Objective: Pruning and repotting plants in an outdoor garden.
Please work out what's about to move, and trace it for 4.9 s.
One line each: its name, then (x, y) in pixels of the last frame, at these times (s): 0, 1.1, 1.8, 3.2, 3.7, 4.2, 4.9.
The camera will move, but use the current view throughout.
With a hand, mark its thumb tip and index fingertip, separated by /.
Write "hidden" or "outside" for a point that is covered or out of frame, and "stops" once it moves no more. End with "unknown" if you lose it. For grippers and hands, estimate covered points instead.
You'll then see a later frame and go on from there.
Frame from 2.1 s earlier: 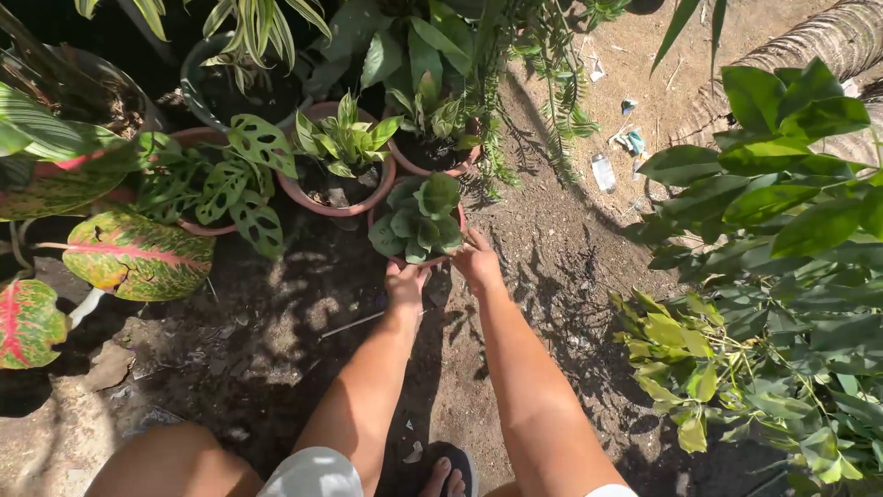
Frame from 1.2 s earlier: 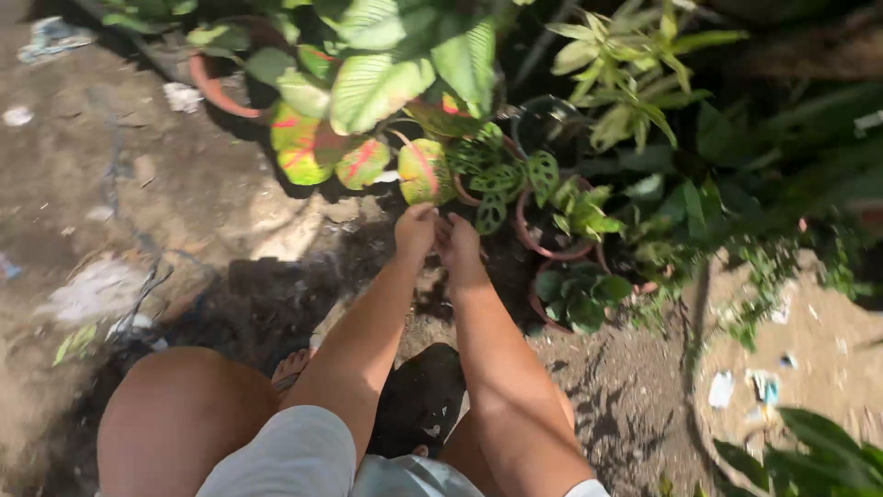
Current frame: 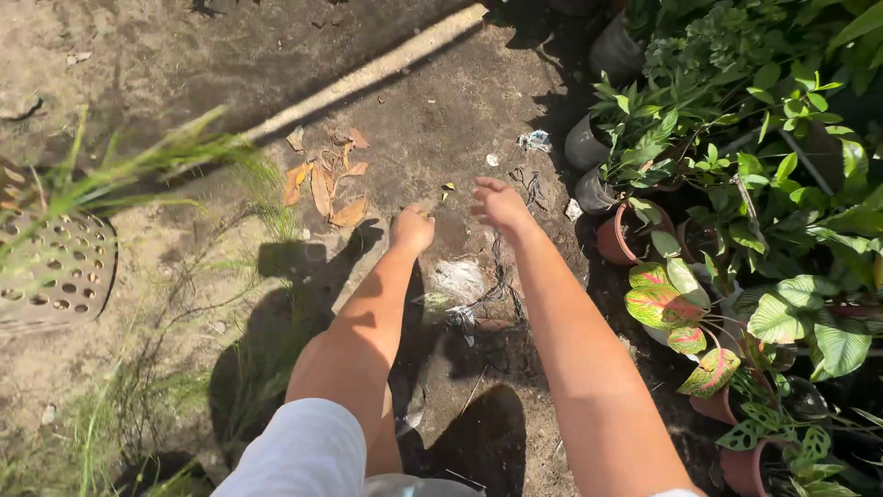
bunch of dry brown leaves: (328, 179) (366, 171) (328, 125) (149, 204) hidden hidden hidden
left hand: (430, 217)/(416, 205) (374, 213)/(341, 159) (343, 144)/(328, 152) (175, 189)/(183, 191) (347, 218)/(321, 221) (386, 428)/(364, 437) outside
right hand: (475, 191)/(477, 179) (391, 174)/(377, 127) (336, 134)/(327, 118) (246, 131)/(202, 108) (265, 191)/(224, 181) (285, 480)/(243, 492) outside

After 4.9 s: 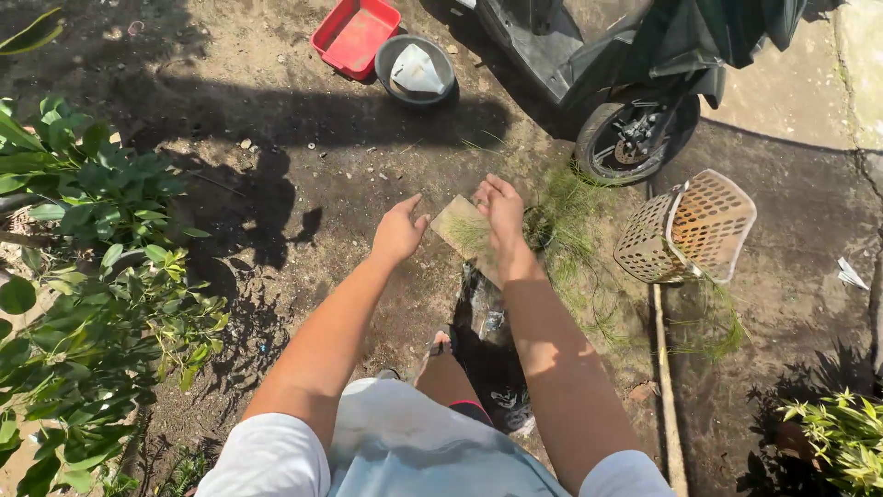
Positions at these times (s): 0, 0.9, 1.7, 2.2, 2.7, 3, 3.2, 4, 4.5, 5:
pale pot with feathery green plant: (538, 225) (538, 225) (538, 225) (538, 225) (538, 225) (561, 196) (549, 197) (544, 187) (557, 164) (562, 156)
left hand: (426, 216)/(417, 194) (489, 81)/(491, 69) (519, 136)/(520, 139) (502, 178)/(505, 173) (506, 214)/(527, 214) (525, 228)/(537, 226) (528, 241)/(537, 234) (511, 246)/(517, 251) (515, 231)/(532, 235) (534, 223)/(539, 230)
right hand: (489, 189)/(489, 175) (527, 135)/(526, 133) (498, 171)/(495, 180) (494, 209)/(486, 226) (498, 224)/(480, 247) (517, 249)/(505, 274) (515, 249)/(506, 271) (533, 226)/(537, 248) (554, 213)/(554, 225) (563, 210)/(556, 219)

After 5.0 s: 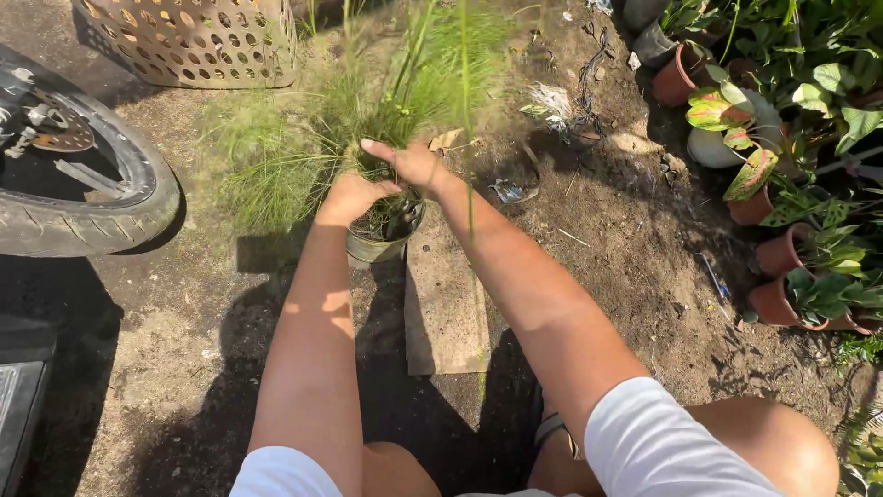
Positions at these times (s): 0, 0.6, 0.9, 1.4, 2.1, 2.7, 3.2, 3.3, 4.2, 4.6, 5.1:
pale pot with feathery green plant: (382, 221) (385, 211) (386, 211) (409, 199) (394, 202) (387, 199) (333, 240) (306, 230) (429, 189) (430, 189) (453, 185)
long black cord: (590, 72) (590, 72) (590, 72) (590, 72) (590, 72) (590, 72) (590, 72) (590, 72) (590, 72) (590, 72) (629, 75)
left hand: (397, 188)/(384, 173) (377, 164)/(359, 171) (394, 178)/(373, 157) (396, 192)/(380, 191) (395, 170)/(374, 149) (385, 146)/(377, 144) (307, 174)/(291, 180) (274, 165)/(263, 171) (399, 149)/(400, 155) (404, 137)/(390, 156) (469, 178)/(441, 203)
right hand: (365, 146)/(368, 151) (411, 164)/(403, 165) (385, 144)/(384, 144) (389, 161)/(385, 136) (407, 126)/(420, 110) (425, 185)/(439, 200) (348, 245)/(346, 255) (332, 255)/(340, 259) (458, 176)/(448, 193) (493, 193)/(518, 172) (504, 211)/(510, 221)

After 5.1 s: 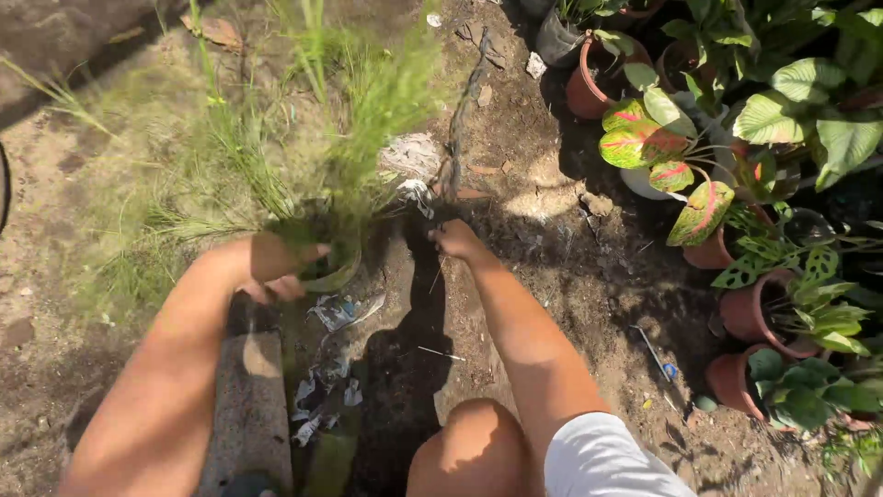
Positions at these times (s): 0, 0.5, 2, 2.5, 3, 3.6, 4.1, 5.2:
pale pot with feathery green plant: (317, 248) (392, 271) stops
long black cord: (459, 131) (509, 119) hidden hidden hidden hidden hidden hidden
red and black handled scissors: hidden hidden hidden hidden outside outside outside (327, 460)
left hand: (324, 247)/(306, 272) (402, 229)/(391, 229) outside outside outside outside outside (414, 438)/(392, 417)
right hand: (432, 235)/(444, 244) (509, 217)/(506, 216) (93, 449)/(72, 426) outside outside outside outside (379, 357)/(380, 358)

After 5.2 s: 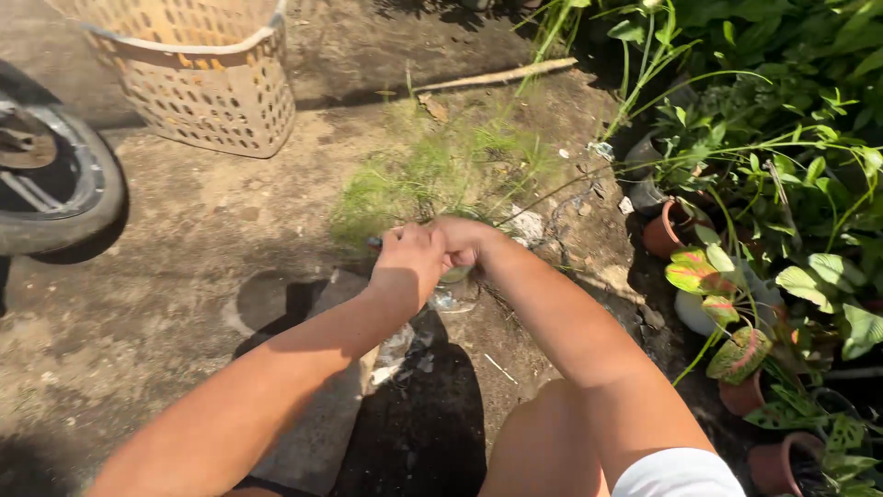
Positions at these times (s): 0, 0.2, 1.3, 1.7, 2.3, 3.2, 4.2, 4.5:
long black cord: hidden hidden (541, 188) (532, 207) (576, 203) (595, 192) (582, 181) (583, 178)
red and black handled scissors: (384, 242) (456, 240) (564, 275) (573, 319) (572, 312) (576, 255) (583, 260) (571, 263)
left hand: (434, 268)/(428, 244) (491, 277)/(501, 257) (526, 277)/(525, 266) (488, 293)/(486, 283) (551, 275)/(544, 269) (564, 255)/(562, 246) (567, 216)/(579, 198) (553, 226)/(565, 203)
right hand: (420, 242)/(419, 247) (468, 242)/(463, 248) (575, 289)/(571, 282) (569, 325)/(565, 327) (574, 316)/(566, 327) (570, 264)/(561, 252) (582, 275)/(570, 262) (571, 277)/(558, 269)

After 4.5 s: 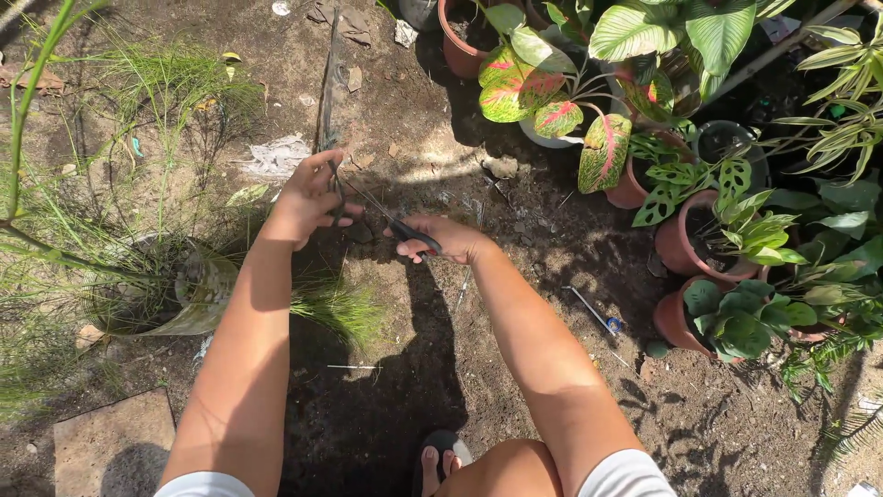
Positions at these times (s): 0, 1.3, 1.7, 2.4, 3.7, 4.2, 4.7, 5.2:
long black cord: (328, 110) (337, 132) (341, 128) (326, 103) (218, 68) stops
red and black handled scissors: (395, 224) (366, 237) (369, 227) (364, 144) (311, 305) stops
short piece of black cord: hidden hidden hidden hidden (375, 226) (343, 211) (305, 192) (315, 256)
left hand: (337, 200)/(335, 155) (334, 228)/(337, 185) (347, 231)/(366, 209) (324, 222)/(318, 204) (345, 243)/(356, 237) (336, 244)/(350, 242) (295, 192)/(305, 202) (294, 268)/(300, 270)
right hand: (398, 252)/(386, 237) (381, 267)/(363, 252) (379, 259)/(379, 251) (359, 174)/(373, 185) (365, 227)/(354, 200) (337, 190)/(319, 202) (296, 197)/(292, 216) (298, 274)/(299, 291)

